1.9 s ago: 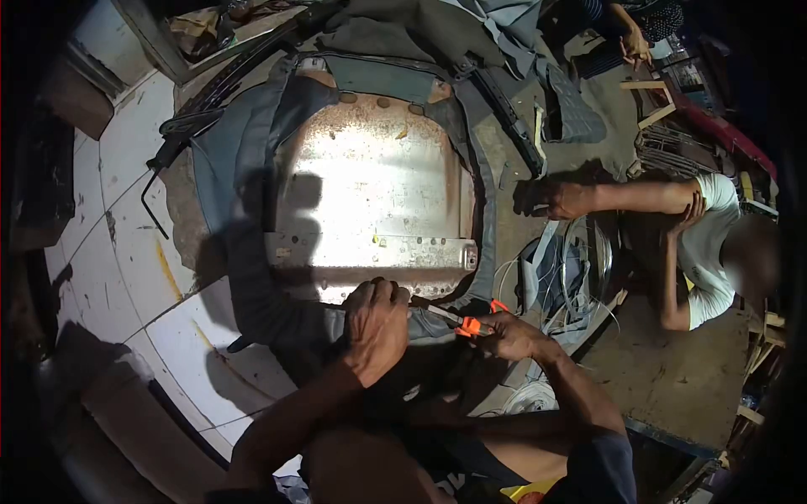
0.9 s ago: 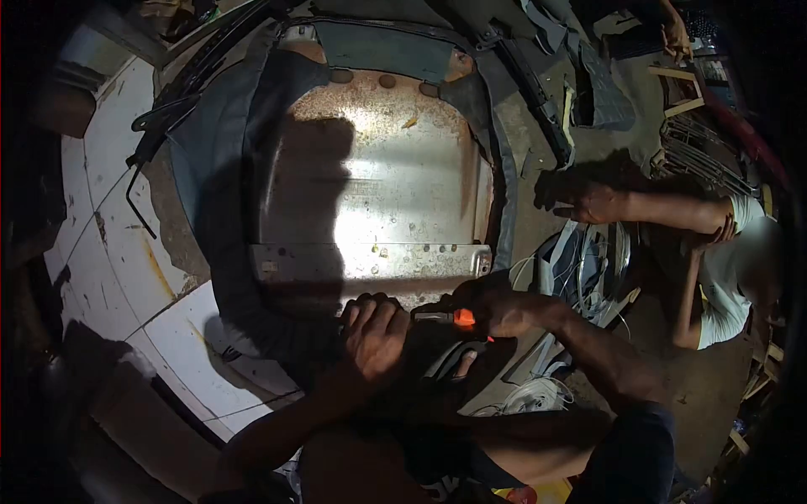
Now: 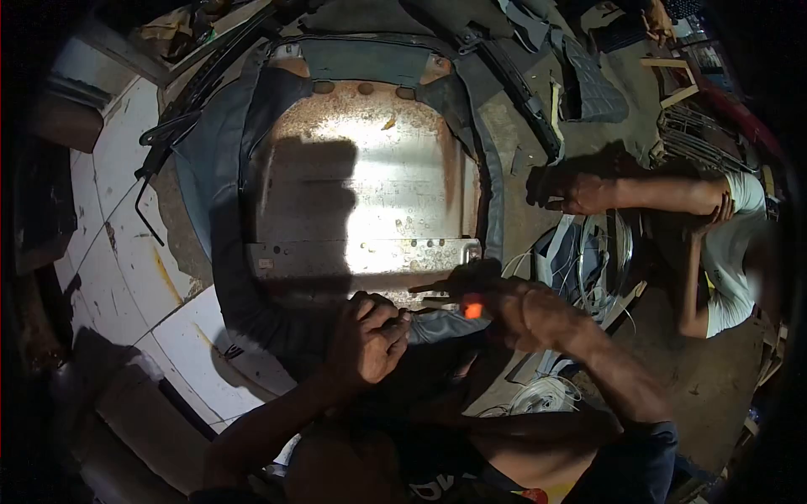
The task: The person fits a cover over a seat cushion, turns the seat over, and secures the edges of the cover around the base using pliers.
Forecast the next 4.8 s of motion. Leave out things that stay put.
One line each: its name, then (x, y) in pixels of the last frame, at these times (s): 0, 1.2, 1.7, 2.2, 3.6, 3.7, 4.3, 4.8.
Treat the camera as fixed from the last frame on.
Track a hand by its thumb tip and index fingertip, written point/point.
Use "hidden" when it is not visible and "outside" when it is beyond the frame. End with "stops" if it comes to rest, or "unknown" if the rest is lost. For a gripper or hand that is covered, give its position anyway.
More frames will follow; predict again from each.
orange-handled pliers: (470, 306) (433, 310) (450, 318) (462, 298) (431, 304) (431, 307) (431, 356) (434, 354)
left hand: (402, 338)/(409, 319) (401, 345)/(407, 316) (398, 318)/(388, 308) (393, 321)/(404, 310) (395, 324)/(391, 319) (395, 324)/(391, 319) (394, 323)/(402, 310) (391, 327)/(404, 314)
right hand: (498, 334)/(487, 309) (468, 338)/(468, 324) (473, 334)/(476, 323) (502, 289)/(477, 284) (460, 309)/(460, 309) (469, 319)/(470, 321) (440, 381)/(451, 359) (443, 381)/(445, 349)

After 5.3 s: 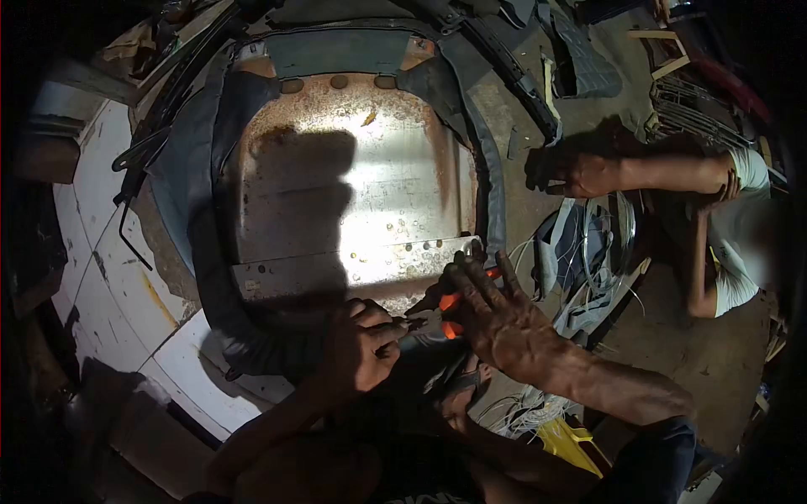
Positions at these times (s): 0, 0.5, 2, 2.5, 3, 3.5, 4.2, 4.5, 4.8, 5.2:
orange-handled pliers: (449, 316) (443, 319) (450, 335) (439, 330) (448, 334) (459, 343) (461, 303) (451, 306) (446, 311) (448, 301)
left hand: (390, 344)/(403, 329) (392, 342)/(404, 328) (380, 332)/(386, 324) (384, 330)/(386, 322) (377, 334)/(382, 324) (384, 334)/(386, 323) (385, 331)/(395, 322) stops
right hand: (472, 328)/(459, 303) (475, 330)/(452, 304) (466, 380)/(460, 348) (443, 374)/(448, 337) (430, 366)/(447, 352) (455, 369)/(457, 356) (480, 329)/(466, 303) (470, 328)/(459, 310) (467, 326)/(462, 308) (464, 319)/(457, 299)

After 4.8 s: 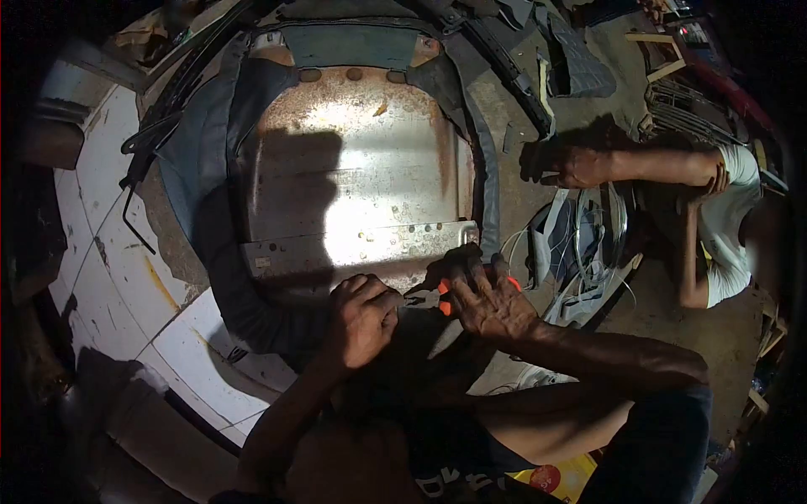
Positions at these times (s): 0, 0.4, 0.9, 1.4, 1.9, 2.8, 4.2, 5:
orange-handled pliers: (444, 297) (445, 286) (449, 298) (514, 299) stops
thin piece of wire: hidden hidden hidden hidden hidden hidden (563, 329) (467, 313)
left hand: (386, 311)/(398, 299) (388, 312)/(396, 304) (346, 326)/(331, 314) (329, 309)/(314, 290) (326, 306)/(318, 296) (403, 338)/(405, 306) (396, 331)/(396, 301) (448, 320)/(451, 316)
right hand: (466, 306)/(460, 289) (463, 300)/(456, 280) (492, 330)/(481, 307) (443, 292)/(440, 276) (428, 281)/(430, 276) (438, 326)/(431, 298) (557, 334)/(553, 332) (491, 295)/(484, 291)

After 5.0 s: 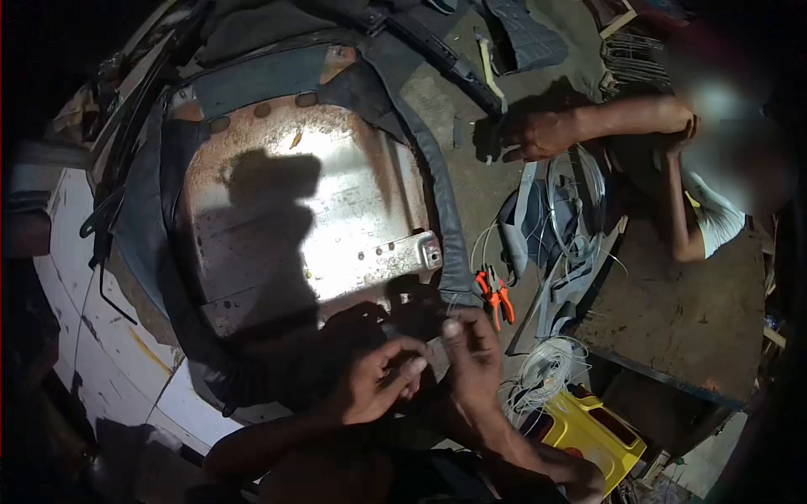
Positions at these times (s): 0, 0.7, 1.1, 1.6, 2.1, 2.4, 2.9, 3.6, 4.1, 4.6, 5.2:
orange-handled pliers: (497, 295) (465, 354) (475, 349) (470, 347) (481, 346) (509, 340) (534, 340) stops
thin piece of wire: (432, 340) (459, 342) (465, 352) (460, 356) (464, 358) (466, 357) (453, 350) (399, 341) hidden hidden hidden
left hand: (413, 352)/(419, 344) (455, 350)/(454, 346) (460, 360)/(459, 351) (455, 364)/(456, 357) (460, 365)/(460, 358) (457, 364)/(456, 360) (435, 385)/(444, 365) (369, 347)/(355, 335) (366, 343)/(357, 336) (363, 356)/(359, 340) (362, 353)/(359, 336)
right hand: (454, 318)/(448, 312) (466, 389)/(468, 353) (472, 386)/(472, 356) (473, 377)/(467, 356) (474, 364)/(479, 349) (496, 360)/(494, 355) (460, 344)/(451, 336) (419, 360)/(417, 346) (410, 372)/(406, 338) (388, 368)/(388, 347) (404, 362)/(394, 338)

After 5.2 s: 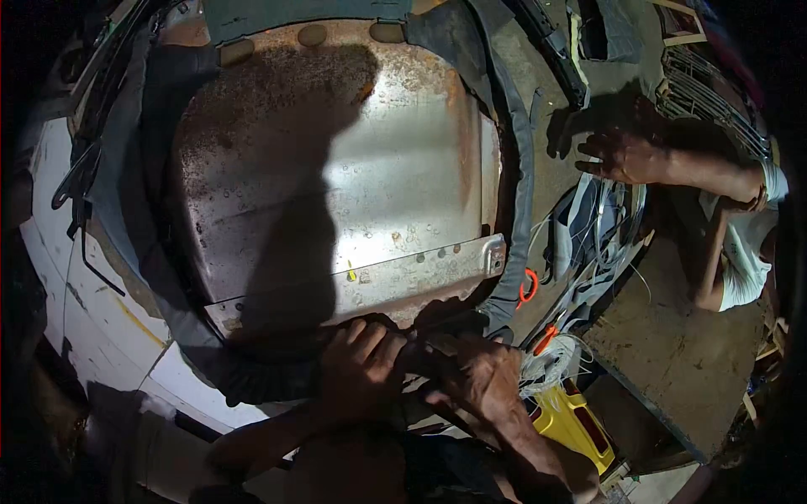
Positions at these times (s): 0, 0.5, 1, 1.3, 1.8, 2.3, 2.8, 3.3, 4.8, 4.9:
orange-handled pliers: (546, 338) (546, 338) (548, 331) (551, 333) (481, 366) (478, 352) (474, 360) (463, 371) (475, 383) (476, 385)
thin piece of wire: hidden (438, 345) (464, 368) (464, 368) (447, 360) (448, 355) (462, 383) (435, 386) (437, 369) (438, 366)
left hand: (398, 360)/(398, 342) (407, 363)/(418, 340) (404, 363)/(416, 347) (408, 367)/(418, 350) (405, 363)/(413, 350) (406, 366)/(412, 353) (405, 363)/(410, 349) (404, 356)/(402, 342) stops
right hand: (441, 372)/(433, 344) (432, 362)/(443, 342) (532, 336)/(552, 327) (537, 338)/(547, 337) (502, 395)/(504, 372) (504, 385)/(501, 361) (501, 385)/(489, 362) (470, 406)/(471, 384) (472, 420)/(484, 404) (474, 417)/(486, 402)

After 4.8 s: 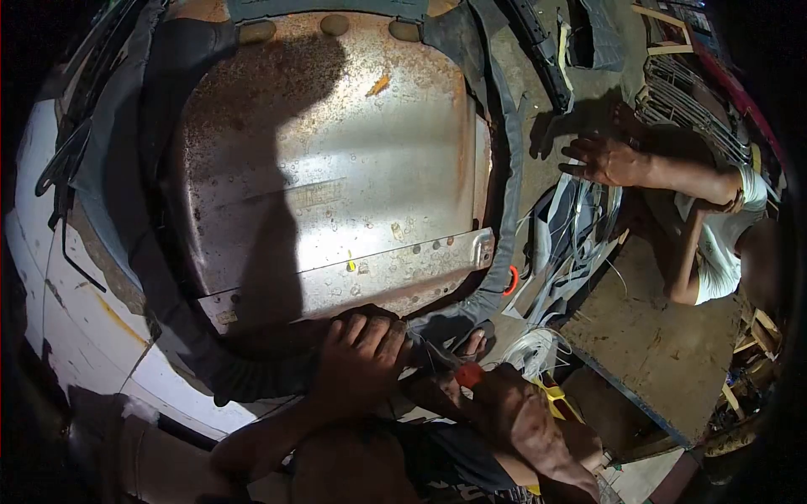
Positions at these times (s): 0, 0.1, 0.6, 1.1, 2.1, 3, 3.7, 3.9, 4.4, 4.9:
orange-handled pliers: (465, 372) (466, 374) (465, 361) (470, 354) (442, 369) (465, 331) (431, 340) (450, 333) (446, 344) (426, 339)
left hand: (406, 347)/(396, 327) (406, 347)/(397, 328) (406, 347)/(400, 328) (403, 355)/(402, 330) (397, 350)/(399, 330) (425, 376)/(435, 359) (418, 379)/(430, 359) (416, 377)/(429, 362) (416, 372)/(429, 360) (421, 368)/(427, 356)
right hand: (466, 408)/(477, 392) (467, 405)/(478, 390) (467, 396)/(482, 380) (465, 394)/(476, 352) (451, 394)/(457, 385) (501, 366)/(484, 339) (447, 361)/(456, 345) (482, 345)/(483, 336) (470, 356)/(472, 342) (446, 358)/(445, 348)

